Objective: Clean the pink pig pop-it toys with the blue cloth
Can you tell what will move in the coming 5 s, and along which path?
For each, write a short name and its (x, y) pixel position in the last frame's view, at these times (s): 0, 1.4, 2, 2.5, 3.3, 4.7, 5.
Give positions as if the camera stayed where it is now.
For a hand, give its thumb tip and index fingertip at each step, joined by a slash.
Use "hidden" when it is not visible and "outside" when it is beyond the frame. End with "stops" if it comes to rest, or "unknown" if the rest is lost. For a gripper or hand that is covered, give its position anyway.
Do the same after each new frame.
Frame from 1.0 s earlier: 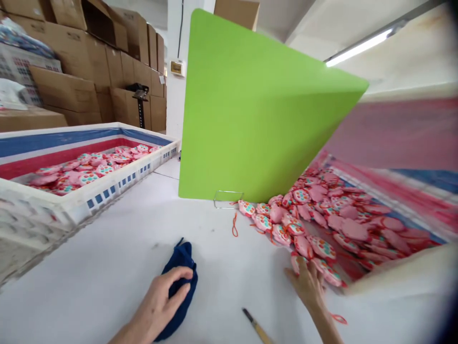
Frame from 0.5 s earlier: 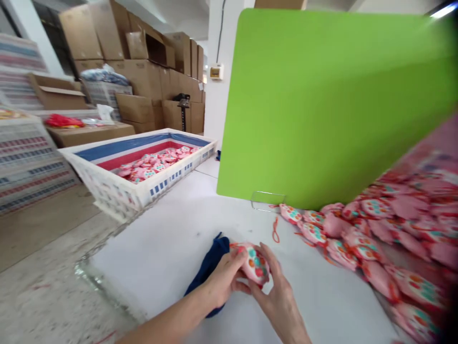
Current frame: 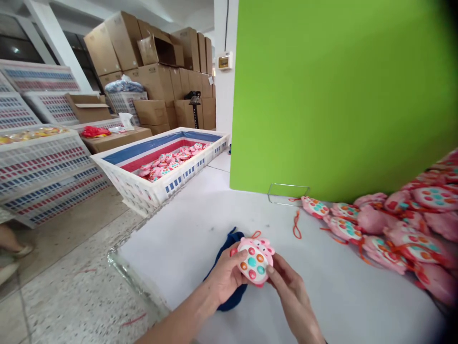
pink pig pop-it toy: (255, 261) (250, 262) (250, 261) (248, 262) (246, 264) hidden hidden
pink pig pop-it toy: (344, 228) (344, 228) (344, 228) (344, 228) (344, 228) (325, 236) (301, 239)
left hand: (250, 251)/(256, 240) (248, 260)/(249, 252) (245, 256)/(249, 252) (247, 263)/(246, 252) (233, 243)/(249, 252) (255, 263)/(261, 262) (269, 268)/(270, 264)
right hand: (267, 262)/(261, 248) (260, 264)/(258, 250) (265, 260)/(257, 250) (262, 262)/(256, 250) (262, 262)/(255, 250) (335, 235)/(334, 240) (308, 243)/(313, 244)

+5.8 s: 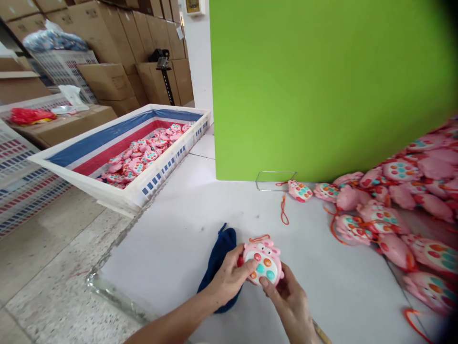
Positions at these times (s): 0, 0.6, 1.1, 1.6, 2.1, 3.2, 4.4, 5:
pink pig pop-it toy: (262, 263) (266, 267) (258, 260) (257, 257) (241, 258) (239, 262) (234, 258) (236, 263)
left hand: (260, 259)/(262, 252) (258, 265)/(263, 255) (253, 265)/(256, 256) (251, 258)/(252, 242) (240, 258)/(251, 279) (245, 268)/(246, 257) (252, 256)/(252, 245) (252, 283)/(251, 252)
right hand: (263, 274)/(267, 261) (268, 277)/(267, 262) (278, 271)/(264, 259) (262, 275)/(267, 253) (249, 279)/(262, 250) (243, 283)/(254, 252) (244, 272)/(262, 244) (260, 267)/(264, 253)

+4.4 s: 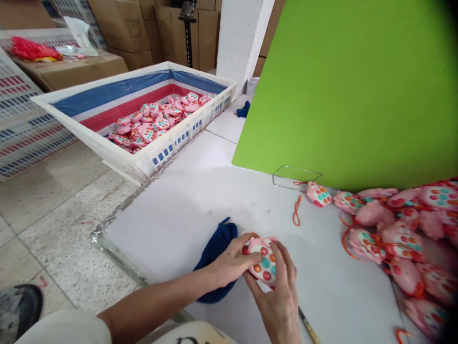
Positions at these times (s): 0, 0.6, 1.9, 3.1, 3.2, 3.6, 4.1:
pink pig pop-it toy: (318, 195) (318, 195) (318, 195) (315, 198) (310, 211) (266, 248) (260, 258)
left hand: (266, 254)/(264, 240) (263, 281)/(264, 248) (257, 279)/(255, 241) unknown
right hand: (253, 266)/(277, 243) (272, 266)/(273, 250) (272, 264)/(263, 250) (312, 199)/(318, 196) (305, 214)/(312, 208) (265, 253)/(277, 233) (270, 256)/(264, 246)

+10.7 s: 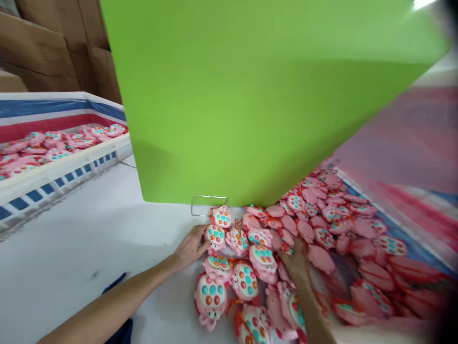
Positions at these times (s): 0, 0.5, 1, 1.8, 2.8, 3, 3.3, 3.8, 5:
dark blue cloth: (120, 325) (120, 325) (120, 325) (120, 325) (120, 325) (120, 325) (120, 325) (120, 325) outside
pink pig pop-it toy: (211, 298) (211, 298) (169, 302) (154, 330) (139, 323) (127, 312) (110, 317) (109, 325) hidden
left hand: (209, 240)/(211, 226) (190, 244)/(193, 236) (148, 309)/(163, 288) outside/(136, 322) (104, 332)/(124, 300) (102, 308)/(115, 318) outside (89, 333)/outside (73, 320)/(97, 325)
right hand: (281, 246)/(293, 236) (270, 242)/(279, 230) (197, 329)/(206, 292) outside/(158, 320) (129, 334)/(143, 307) (139, 328)/(144, 305) (125, 337)/(132, 312) (123, 341)/(136, 308) (23, 343)/(43, 323)

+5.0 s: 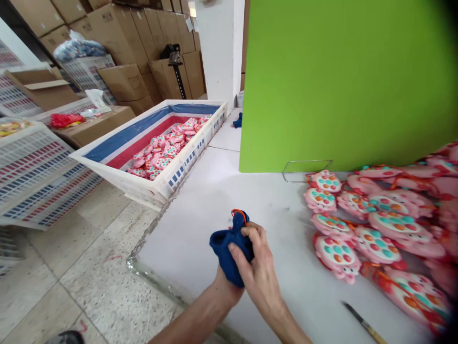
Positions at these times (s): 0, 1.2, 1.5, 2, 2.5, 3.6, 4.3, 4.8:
pink pig pop-it toy: hidden (232, 263) (228, 248) (257, 252) (257, 255) (251, 260) (255, 257) (225, 232)
left hand: (241, 239)/(257, 245) (231, 239)/(240, 249) (223, 232)/(221, 237) (255, 259)/(249, 238) (258, 265)/(248, 238) (248, 251)/(247, 250) (257, 271)/(250, 242) (217, 216)/(217, 219)
right hand: (235, 240)/(237, 234) (244, 242)/(244, 233) (262, 262)/(261, 245) (264, 250)/(265, 240) (272, 255)/(267, 245) (272, 261)/(264, 247) (269, 257)/(268, 244) unknown

